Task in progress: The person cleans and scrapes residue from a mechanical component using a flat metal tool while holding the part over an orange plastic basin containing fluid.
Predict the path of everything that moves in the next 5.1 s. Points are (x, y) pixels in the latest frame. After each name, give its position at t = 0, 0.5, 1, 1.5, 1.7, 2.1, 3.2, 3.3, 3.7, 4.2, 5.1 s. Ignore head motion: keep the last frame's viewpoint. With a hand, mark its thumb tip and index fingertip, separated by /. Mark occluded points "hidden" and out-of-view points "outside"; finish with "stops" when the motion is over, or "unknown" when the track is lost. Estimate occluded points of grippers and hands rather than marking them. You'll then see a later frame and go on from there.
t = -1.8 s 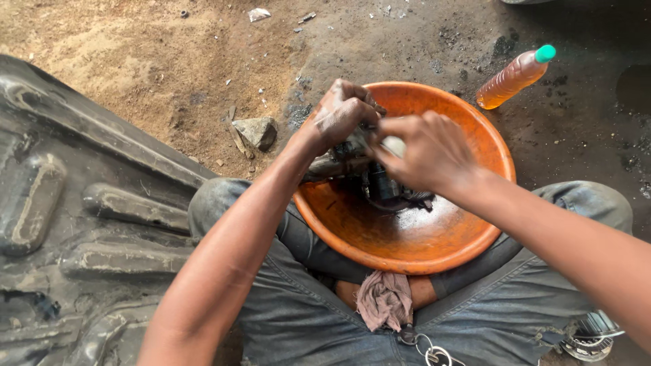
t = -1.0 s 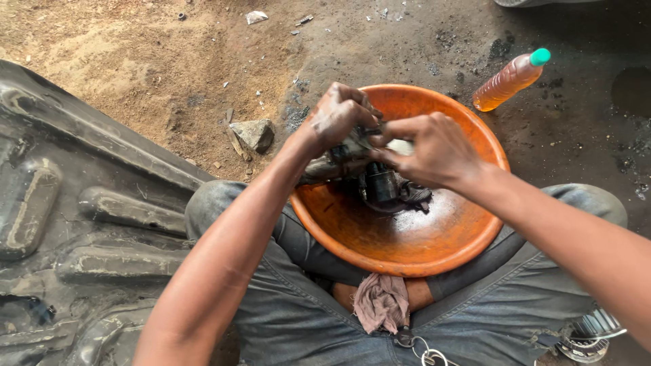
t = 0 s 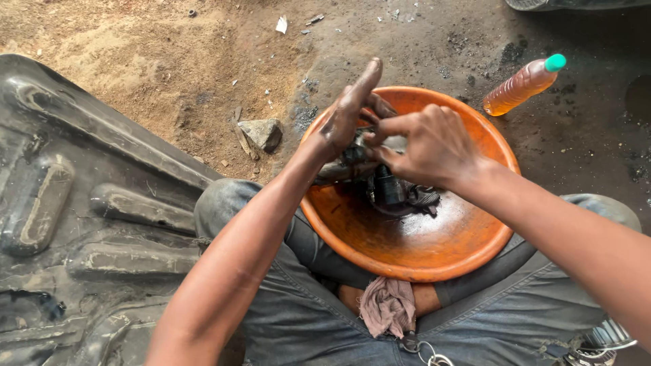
greasy metal mechanical component: (356, 163) (356, 159) (357, 162) (355, 162) (362, 156) (369, 149) (369, 146) stops
flat metal scraper blade: (393, 143) (399, 147) (384, 139) (387, 140) (415, 123) (414, 99) (409, 98) (410, 96) (399, 97) (385, 93) (428, 113)
left hand: (367, 63)/(385, 117) (356, 57)/(385, 78) (360, 58)/(383, 114) (353, 58)/(383, 113) (348, 60)/(382, 109) (341, 59)/(370, 103) (353, 56)/(369, 102) (353, 57)/(369, 105) (354, 56)/(375, 102) (348, 54)/(370, 104) (376, 76)/(369, 101)
right hand: (372, 152)/(386, 153) (377, 155)/(382, 153) (365, 147)/(370, 138) (370, 148)/(379, 143) (389, 138)/(392, 123) (413, 114)/(404, 109) (405, 117)/(384, 100) (408, 113)/(392, 101) (398, 115)/(381, 110) (380, 105)/(370, 111) (433, 122)/(430, 108)

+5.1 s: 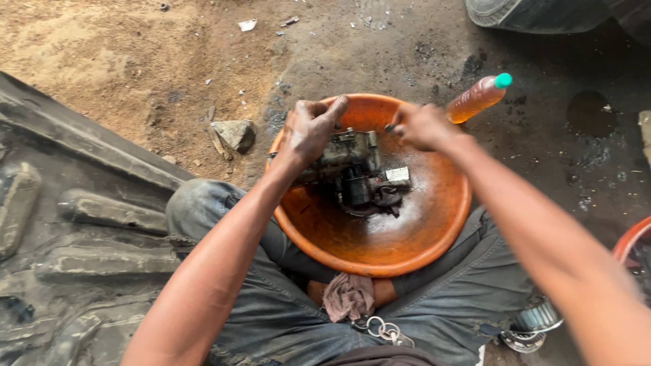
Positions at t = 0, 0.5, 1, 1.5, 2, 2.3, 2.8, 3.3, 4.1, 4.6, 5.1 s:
greasy metal mechanical component: (338, 157) (341, 153) (321, 153) (346, 150) (352, 146) (350, 151) (346, 161) (343, 158) (342, 156) (349, 152) (352, 155)
flat metal scraper blade: (394, 127) hidden hidden hidden hidden (383, 148) (373, 130) (376, 151) (367, 142) (378, 130) (386, 137)
left hand: (344, 97)/(338, 117) (343, 103)/(335, 122) (380, 107)/(345, 141) (410, 116)/(380, 135) (376, 89)/(380, 129) (361, 86)/(381, 106) (361, 79)/(371, 121) (376, 87)/(378, 129) (368, 80)/(366, 127) (381, 81)/(367, 126) (393, 90)/(375, 128)
right hand: (397, 136)/(397, 122) (370, 143)/(372, 139) (365, 152)/(375, 144) (402, 173)/(386, 160) (357, 128)/(351, 120) (400, 157)/(383, 144) (368, 135)/(381, 122) (374, 158)/(387, 149) (369, 152)/(382, 149) (371, 137)/(381, 119) (379, 147)/(392, 133)

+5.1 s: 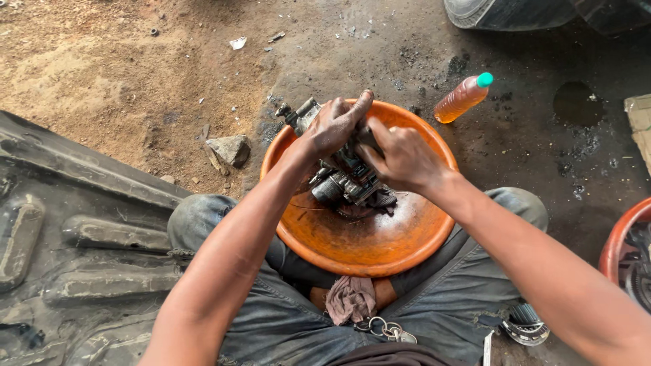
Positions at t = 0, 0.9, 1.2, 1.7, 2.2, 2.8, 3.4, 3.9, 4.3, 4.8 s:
flat metal scraper blade: (367, 138) (374, 151) (378, 158) (383, 148) (383, 147) (375, 146) (377, 147) (392, 162) (390, 157) (388, 152)
left hand: (370, 93)/(358, 130) (373, 104)/(378, 116) (371, 102)/(372, 118) (371, 115)/(376, 119) (377, 118)/(381, 117) (377, 124)/(380, 118) (376, 130)/(378, 121) (372, 132)/(375, 123) (370, 139)/(377, 129) (340, 126)/(336, 111)
right hand: (361, 148)/(373, 133) (366, 162)/(378, 139) (375, 169)/(386, 146) (379, 155)/(389, 148) (376, 163)/(384, 145) (366, 158)/(375, 146) (373, 158)/(383, 151) (388, 173)/(403, 169) (361, 149)/(367, 141) (369, 167)/(374, 138)

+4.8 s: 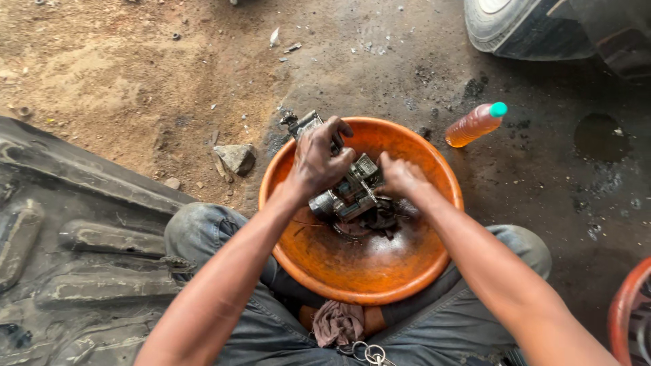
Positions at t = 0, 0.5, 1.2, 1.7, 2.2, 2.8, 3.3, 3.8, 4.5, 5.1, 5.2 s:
flat metal scraper blade: (396, 176) (395, 171) (370, 140) (363, 146) (369, 141) (352, 171) (365, 194) (391, 181) (394, 173) (381, 163) (383, 162)
left hand: (347, 148)/(344, 134) (354, 156)/(357, 144) (352, 133)/(358, 130) (348, 130)/(355, 130) (344, 130)/(361, 132) (341, 125)/(362, 130) (334, 119)/(354, 126) (360, 115)/(360, 123) (360, 105)/(358, 130) (341, 108)/(347, 137) (345, 109)/(346, 132)
right hand: (377, 187)/(385, 158) (402, 178)/(399, 176) (362, 160)/(360, 141) (369, 169)/(368, 168) (362, 156)/(355, 135) (360, 179)/(349, 172) (376, 191)/(367, 189) (383, 181)/(386, 172) (383, 168)/(384, 163) (366, 160)/(371, 156) (367, 160)/(372, 157)

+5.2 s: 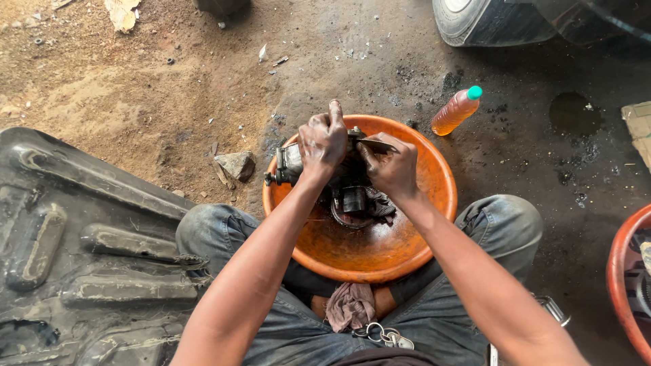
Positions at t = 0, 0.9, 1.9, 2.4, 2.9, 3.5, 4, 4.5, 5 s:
flat metal scraper blade: (375, 145) (379, 121) (380, 124) (375, 122) (375, 123) (372, 127) (369, 119) stops
left hand: (335, 100)/(338, 124) (353, 167)/(352, 138) (357, 161)/(351, 146) (355, 162)/(347, 148) (355, 162)/(349, 148) (355, 162)/(348, 147) (353, 161)/(347, 146) (352, 161)/(346, 145) (358, 161)/(348, 146)
right hand: (360, 145)/(364, 142) (359, 141)/(366, 143) (350, 139)/(351, 145) (348, 139)/(348, 141) (349, 140)/(352, 143) (353, 144)/(351, 141) (345, 139)/(346, 143) (345, 137)/(347, 141) (348, 137)/(351, 148)

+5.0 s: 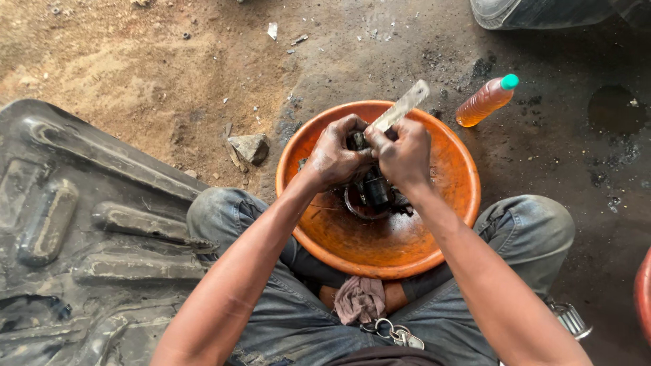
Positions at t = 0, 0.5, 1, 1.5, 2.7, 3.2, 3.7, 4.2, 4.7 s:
flat metal scraper blade: (400, 108) (408, 111) (414, 115) (415, 114) (416, 95) (397, 104) (396, 112) (421, 81) (410, 85)
left hand: (380, 154)/(370, 138) (386, 153)/(378, 130) (390, 157)/(381, 125) (392, 162)/(382, 127) (395, 148)/(378, 129) (398, 159)/(388, 147) (396, 164)/(389, 147) (399, 158)/(383, 134) (398, 161)/(381, 140)
right hand: (371, 128)/(374, 140) (376, 125)/(372, 131) (382, 138)/(382, 142) (392, 131)/(392, 131) (393, 122)/(396, 122) (390, 126)/(389, 135) (379, 143)/(385, 138) (410, 102)/(403, 115) (396, 109)/(390, 121)

